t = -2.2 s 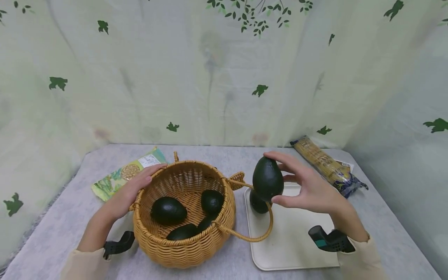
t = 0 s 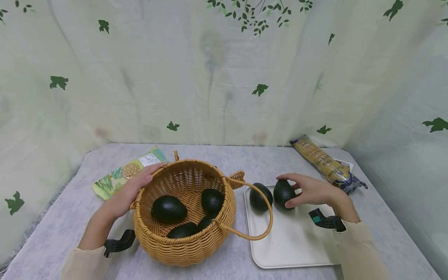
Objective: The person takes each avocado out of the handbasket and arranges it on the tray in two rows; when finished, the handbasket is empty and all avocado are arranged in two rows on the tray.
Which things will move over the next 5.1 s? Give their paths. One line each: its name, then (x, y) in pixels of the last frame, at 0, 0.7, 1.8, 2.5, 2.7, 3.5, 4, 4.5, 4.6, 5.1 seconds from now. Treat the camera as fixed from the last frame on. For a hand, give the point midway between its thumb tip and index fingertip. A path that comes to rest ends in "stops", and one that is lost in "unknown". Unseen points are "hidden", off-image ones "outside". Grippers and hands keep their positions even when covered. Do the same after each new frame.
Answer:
right hand: (275, 190) (273, 190) (266, 170) (245, 165) (234, 165) (205, 172) (190, 178) (179, 183) (176, 185) (165, 190)

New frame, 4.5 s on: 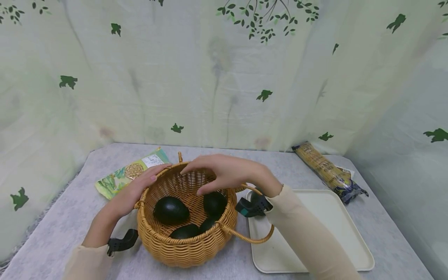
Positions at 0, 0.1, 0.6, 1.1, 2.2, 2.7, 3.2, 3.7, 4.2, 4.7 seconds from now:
dark green avocado: (171, 211) (171, 211) (171, 211) (171, 211) (173, 209) (176, 207) (183, 205) stops
right hand: (183, 184) (181, 185) (170, 190) (162, 196) (164, 202) (169, 202) (168, 198) (172, 200) (174, 204) (173, 205)

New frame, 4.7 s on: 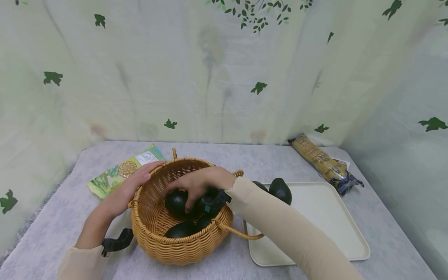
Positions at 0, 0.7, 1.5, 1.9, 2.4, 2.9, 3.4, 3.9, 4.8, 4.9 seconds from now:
dark green avocado: (179, 204) (169, 204) (173, 197) (179, 190) (181, 194) (191, 193) (203, 193) (224, 190) (248, 184) (252, 183)
right hand: (167, 204) (157, 201) (161, 191) (168, 186) (170, 189) (180, 189) (196, 188) (217, 185) (241, 180) (244, 178)

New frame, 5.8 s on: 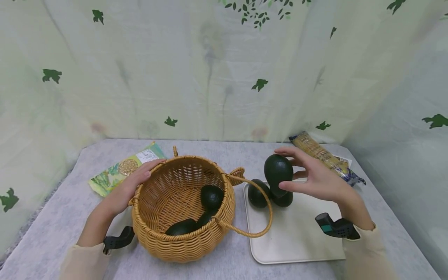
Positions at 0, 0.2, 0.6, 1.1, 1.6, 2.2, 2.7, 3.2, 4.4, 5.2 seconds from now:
dark green avocado: (279, 174) (283, 174) (291, 177) (301, 180) (302, 184) (301, 188) (298, 189) stops
right hand: (271, 168) (275, 170) (280, 173) (289, 174) (290, 178) (288, 182) (287, 180) (287, 174) (257, 156) (227, 165)

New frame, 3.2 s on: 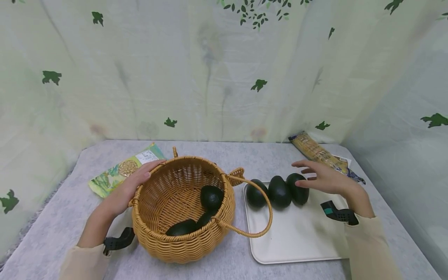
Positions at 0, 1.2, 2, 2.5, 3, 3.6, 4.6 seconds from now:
right hand: (286, 174) (257, 157) (227, 165) (210, 172) (193, 176) (176, 183) (163, 190)

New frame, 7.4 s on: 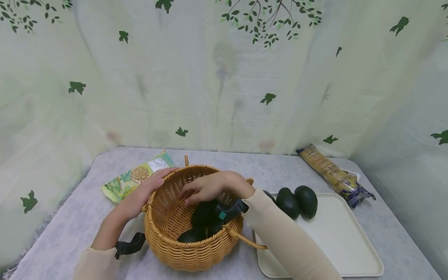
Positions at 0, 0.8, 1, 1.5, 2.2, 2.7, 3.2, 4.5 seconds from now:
dark green avocado: (205, 214) (192, 217) (192, 217) (193, 217) (193, 216) (187, 209) (188, 201) (206, 192)
right hand: (176, 200) (179, 209) (180, 212) (183, 216) (182, 215) (177, 208) (177, 202) (198, 188)

